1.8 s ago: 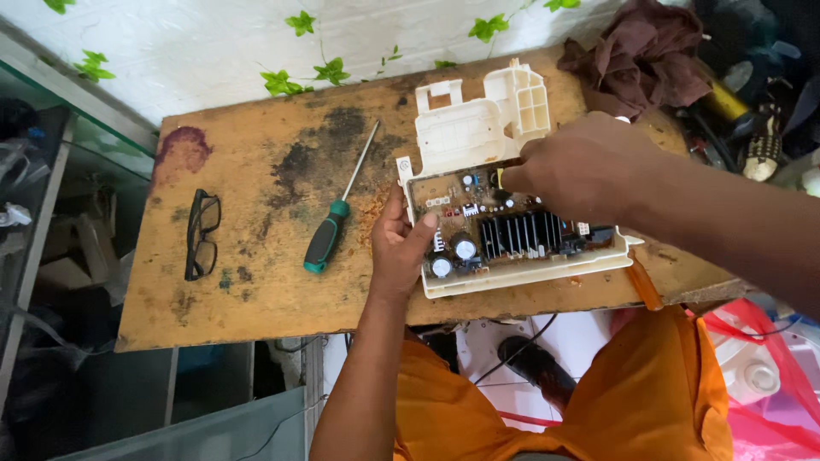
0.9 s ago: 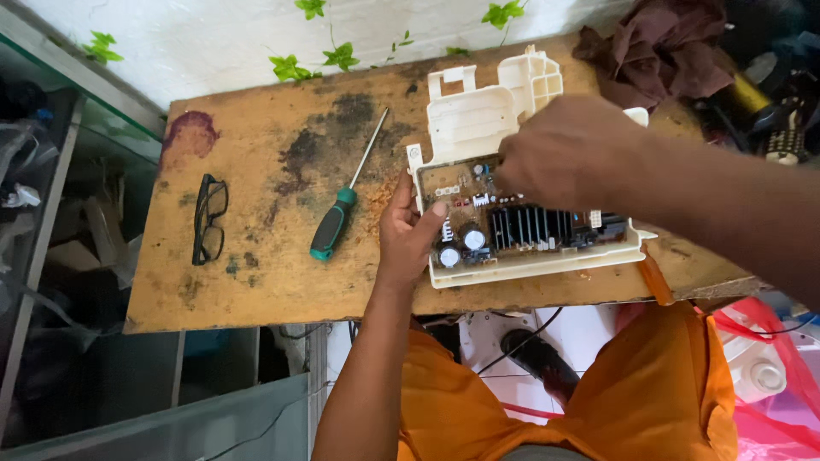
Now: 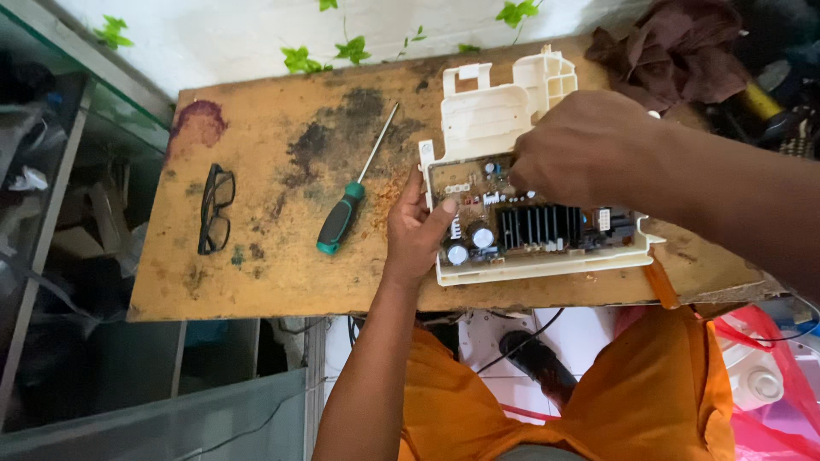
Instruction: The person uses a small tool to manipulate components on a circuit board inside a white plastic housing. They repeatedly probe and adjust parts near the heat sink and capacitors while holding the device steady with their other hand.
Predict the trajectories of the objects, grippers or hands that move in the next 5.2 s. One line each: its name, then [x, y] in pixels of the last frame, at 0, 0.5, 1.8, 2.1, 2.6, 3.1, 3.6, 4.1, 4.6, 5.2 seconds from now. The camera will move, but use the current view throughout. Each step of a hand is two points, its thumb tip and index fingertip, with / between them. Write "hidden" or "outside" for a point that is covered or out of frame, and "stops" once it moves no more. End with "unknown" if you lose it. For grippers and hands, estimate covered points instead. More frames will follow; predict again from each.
small metal tool: hidden [578, 148] [589, 236] [584, 182] hidden hidden hidden hidden hidden [537, 182]
left hand: [451, 199]/[435, 157] [446, 201]/[413, 163] [446, 209]/[431, 169] [443, 214]/[420, 173] [443, 215]/[415, 178] [444, 214]/[413, 176] [449, 216]/[434, 175] [444, 213]/[414, 173] [444, 212]/[414, 174] [444, 211]/[430, 173]
right hand: [547, 185]/[545, 186] [595, 184]/[547, 174] [615, 260]/[598, 230] [640, 206]/[636, 215] [621, 194]/[608, 195] [610, 198]/[595, 183] [603, 201]/[590, 185] [612, 191]/[603, 197] [601, 187]/[591, 190] [586, 192]/[567, 182]

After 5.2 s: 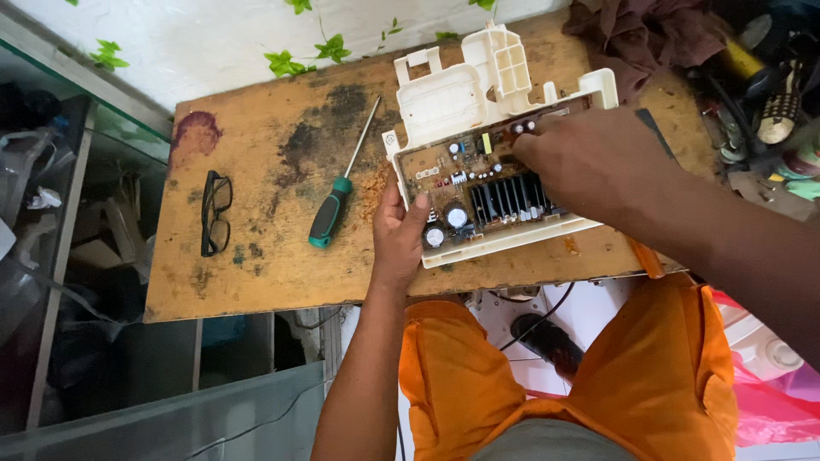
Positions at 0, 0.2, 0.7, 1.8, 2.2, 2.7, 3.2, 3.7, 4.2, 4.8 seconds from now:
left hand: [423, 195]/[410, 159] [423, 195]/[402, 163] [424, 194]/[407, 158] [416, 196]/[390, 163] [416, 197]/[390, 161] [420, 194]/[399, 157] [420, 193]/[407, 156] [423, 195]/[401, 159] [423, 193]/[403, 160] [425, 193]/[415, 162]
right hand: [556, 164]/[539, 156] [568, 146]/[564, 148] [574, 152]/[568, 152] [543, 141]/[535, 143] [538, 151]/[534, 148] [553, 142]/[548, 135] [540, 164]/[535, 145] [543, 148]/[525, 149] [566, 138]/[551, 128] [546, 150]/[548, 150]

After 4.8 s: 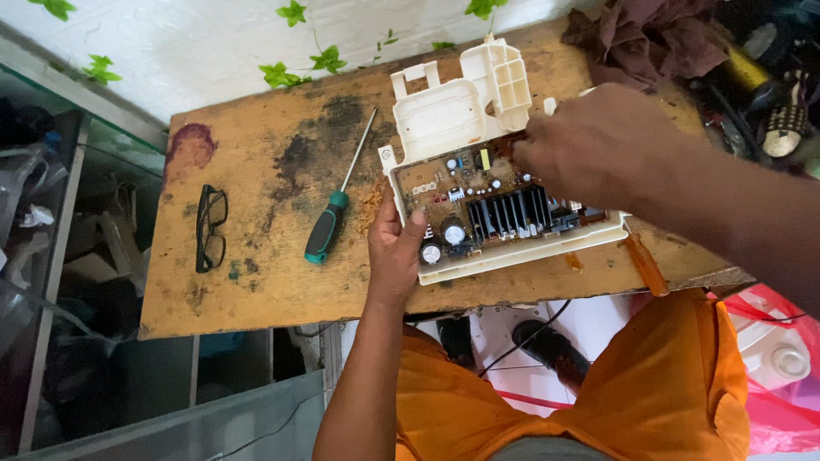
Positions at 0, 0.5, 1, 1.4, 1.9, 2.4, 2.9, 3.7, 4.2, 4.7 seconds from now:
small metal tool: hidden hidden hidden hidden hidden hidden hidden [585, 47] [585, 64] [578, 53]
left hand: [423, 210]/[412, 177] [422, 213]/[397, 174] [423, 212]/[397, 178] [425, 212]/[413, 177] [418, 210]/[403, 179] [420, 209]/[407, 172] [421, 209]/[403, 172] [422, 212]/[396, 177] stops
right hand: [546, 167]/[548, 167] [547, 164]/[551, 159] [545, 160]/[547, 162] [533, 150]/[529, 157] [594, 162]/[568, 140] [548, 156]/[524, 158] [558, 130]/[554, 159] [531, 141]/[540, 152] [530, 150]/[545, 160] [519, 144]/[535, 148]

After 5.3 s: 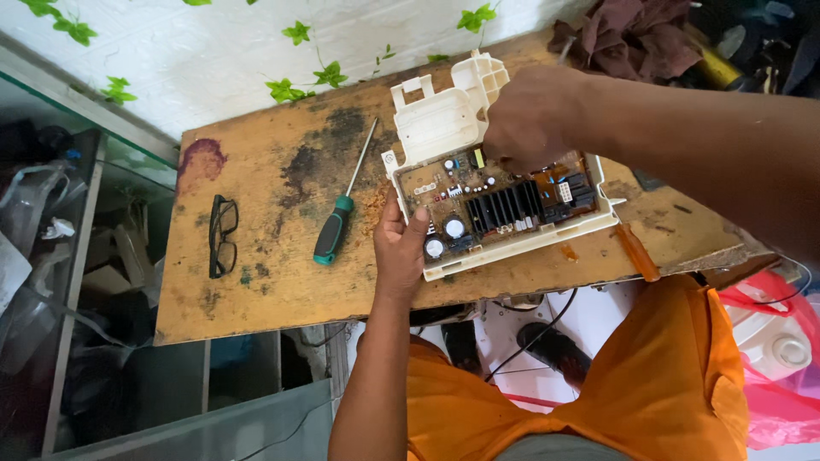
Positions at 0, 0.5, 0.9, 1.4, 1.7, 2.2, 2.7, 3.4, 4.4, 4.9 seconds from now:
small metal tool: [565, 51] [515, 157] [577, 228] [583, 223] [547, 158] hidden hidden hidden [585, 89] [577, 73]
right hand: [504, 159]/[516, 150] [514, 180]/[522, 172] [585, 234]/[570, 232] [579, 230]/[610, 237] [606, 163]/[589, 169] [552, 153]/[550, 160] [556, 157]/[545, 148] [536, 158]/[540, 157] [514, 167]/[529, 166] [506, 164]/[534, 162]

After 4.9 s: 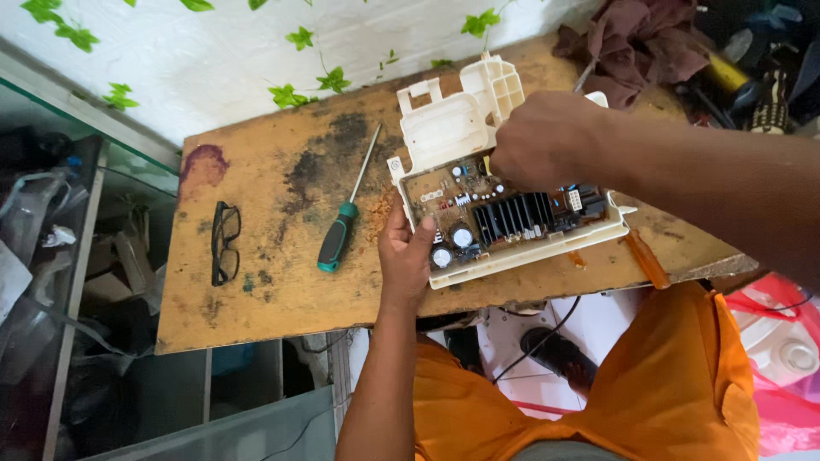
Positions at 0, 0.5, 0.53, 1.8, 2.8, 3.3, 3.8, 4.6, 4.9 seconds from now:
small metal tool: [584, 77] [662, 73] [670, 76] hidden [552, 74] [556, 73] [550, 67] [565, 80] [574, 75]
left hand: [427, 217]/[396, 185] [429, 217]/[402, 186] [429, 216]/[403, 184] [432, 218]/[414, 182] [430, 216]/[415, 185] [431, 214]/[404, 181] [431, 217]/[416, 184] [432, 215]/[409, 180] [432, 218]/[416, 188]
right hand: [512, 168]/[540, 167] [528, 170]/[572, 161] [533, 178]/[576, 164] [506, 163]/[552, 165] [508, 167]/[545, 161] [506, 170]/[546, 162] [494, 159]/[521, 157] [516, 165]/[544, 167] [498, 148]/[534, 143]

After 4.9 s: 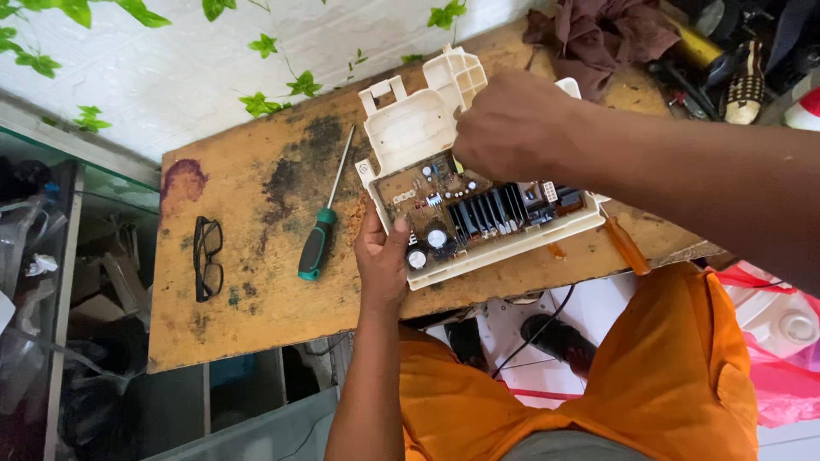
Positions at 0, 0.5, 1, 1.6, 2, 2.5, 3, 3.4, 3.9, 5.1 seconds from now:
small metal tool: [530, 60] [557, 68] [532, 75] [543, 49] [519, 71] [505, 69] [541, 67] [545, 79] [529, 63] [516, 63]
right hand: [461, 143]/[498, 134] [507, 150]/[504, 155] [490, 152]/[511, 162] [485, 136]/[502, 141] [469, 151]/[498, 159] [462, 163]/[483, 162] [490, 163]/[505, 162] [486, 172]/[501, 172] [478, 145]/[503, 152] [472, 159]/[498, 161]

